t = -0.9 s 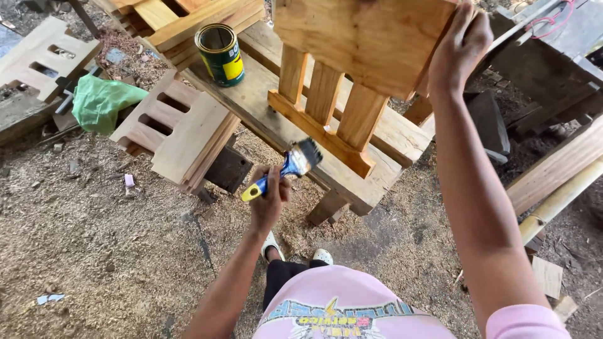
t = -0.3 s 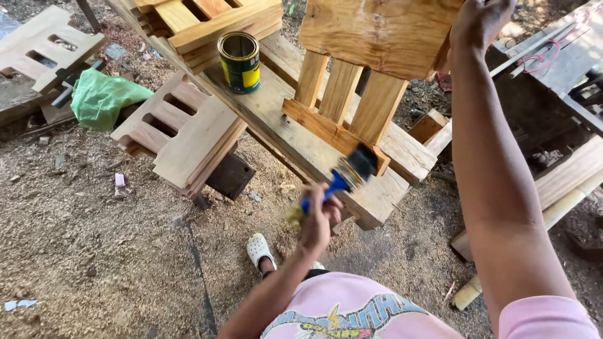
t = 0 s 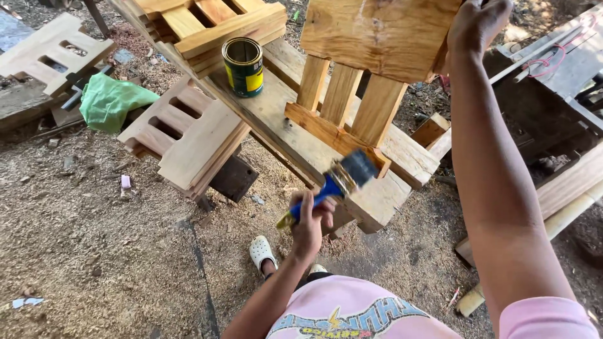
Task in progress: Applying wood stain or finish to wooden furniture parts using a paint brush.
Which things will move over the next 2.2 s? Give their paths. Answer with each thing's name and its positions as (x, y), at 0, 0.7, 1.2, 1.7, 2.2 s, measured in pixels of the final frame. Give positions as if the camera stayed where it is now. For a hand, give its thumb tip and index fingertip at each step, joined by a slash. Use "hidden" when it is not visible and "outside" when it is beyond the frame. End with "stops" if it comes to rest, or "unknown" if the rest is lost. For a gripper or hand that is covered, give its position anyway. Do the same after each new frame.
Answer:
blue and yellow paint brush: (328, 188) (225, 237) (167, 266) (155, 273) (150, 281)
varnished slatted wooden panel: (366, 71) (353, 115) (330, 178) (309, 195) (300, 206)
left hand: (314, 194)/(324, 195) (204, 241)/(215, 240) (143, 272)/(155, 269) (128, 279)/(144, 274) (116, 289)/(138, 283)
right hand: outside/(467, 9) (416, 132)/(441, 127) (330, 277)/(347, 247) (309, 302)/(311, 284) (298, 306)/(296, 290)

